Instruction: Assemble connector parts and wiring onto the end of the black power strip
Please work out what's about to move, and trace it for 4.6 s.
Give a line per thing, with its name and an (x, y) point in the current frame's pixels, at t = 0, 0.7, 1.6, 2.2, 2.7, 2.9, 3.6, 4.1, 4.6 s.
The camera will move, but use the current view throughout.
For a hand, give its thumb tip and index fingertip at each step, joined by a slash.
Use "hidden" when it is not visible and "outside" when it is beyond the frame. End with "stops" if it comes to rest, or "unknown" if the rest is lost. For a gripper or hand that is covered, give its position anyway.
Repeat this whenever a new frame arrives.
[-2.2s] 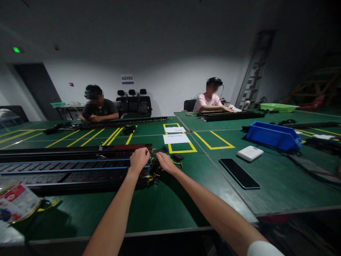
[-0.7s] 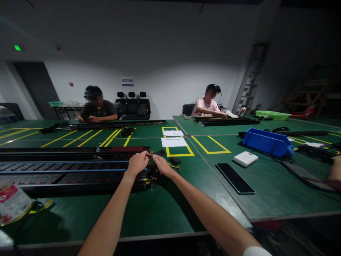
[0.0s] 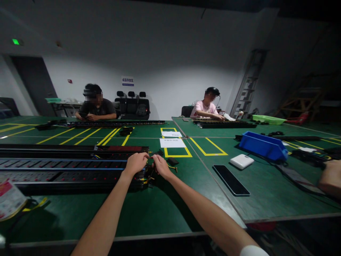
right hand: (154, 156)/(150, 159) (153, 156)/(150, 161) (157, 160)/(153, 159) (158, 158)/(155, 158) (157, 158)/(155, 159) (157, 158)/(155, 159) (157, 158)/(154, 159) (175, 155)/(178, 158) (170, 154)/(170, 152)

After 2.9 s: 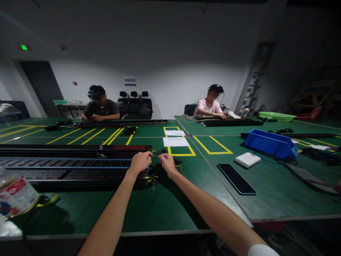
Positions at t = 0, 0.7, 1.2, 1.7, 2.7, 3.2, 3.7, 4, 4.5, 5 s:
black plastic end cap: (177, 161) (177, 161) (176, 160) (171, 157) (156, 162) stops
right hand: (160, 157)/(158, 158) (160, 157)/(158, 158) (178, 154)/(182, 156) (174, 153)/(173, 151) (159, 161)/(156, 158) (161, 162)/(156, 154) (162, 161)/(156, 155) (161, 159)/(156, 155) (160, 159)/(156, 156) (159, 164)/(152, 154)

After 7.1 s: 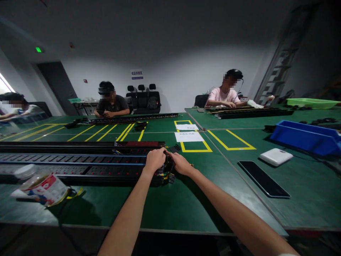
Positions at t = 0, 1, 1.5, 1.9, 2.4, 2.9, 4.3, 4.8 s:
short yellow wire: (192, 165) (192, 165) (184, 160) (186, 158) (188, 155) hidden (169, 147) (168, 150)
left hand: (163, 154)/(166, 151) (164, 154)/(166, 150) (164, 153)/(166, 150) (160, 152)/(161, 150) (153, 153)/(154, 155) (153, 155)/(154, 159) stops

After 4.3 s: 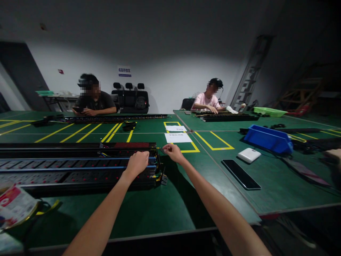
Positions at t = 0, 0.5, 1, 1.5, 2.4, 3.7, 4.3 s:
right hand: (165, 151)/(163, 150) (161, 150)/(159, 149) (161, 149)/(159, 149) (162, 148)/(162, 147) (165, 151)/(167, 147) stops

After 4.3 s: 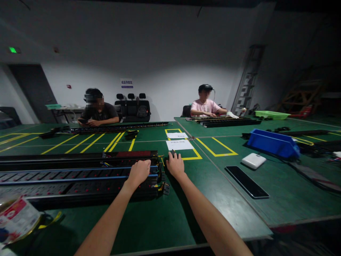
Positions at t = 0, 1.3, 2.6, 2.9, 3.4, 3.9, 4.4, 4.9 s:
black plastic connector cap: (169, 155) (164, 156) stops
right hand: (168, 161)/(170, 152) (163, 160)/(162, 153) (166, 155)/(164, 152) (165, 156)/(163, 153) (163, 159)/(162, 155) (162, 157)/(162, 156) (162, 157)/(161, 157) (166, 159)/(166, 156)

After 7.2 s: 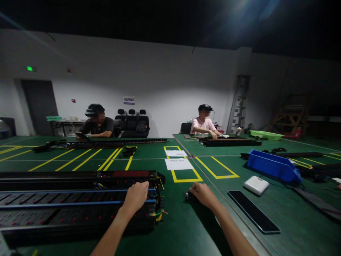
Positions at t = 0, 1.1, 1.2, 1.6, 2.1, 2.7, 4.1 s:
black plastic end cap: (159, 198) (159, 198) (159, 198) (159, 198) (159, 198) (161, 200) (185, 196)
right hand: (192, 189)/(193, 193) (163, 212)/(161, 212) (163, 212)/(162, 215) (158, 208)/(159, 213) (188, 199)/(188, 201) (165, 201)/(162, 198) (193, 191)/(193, 191)

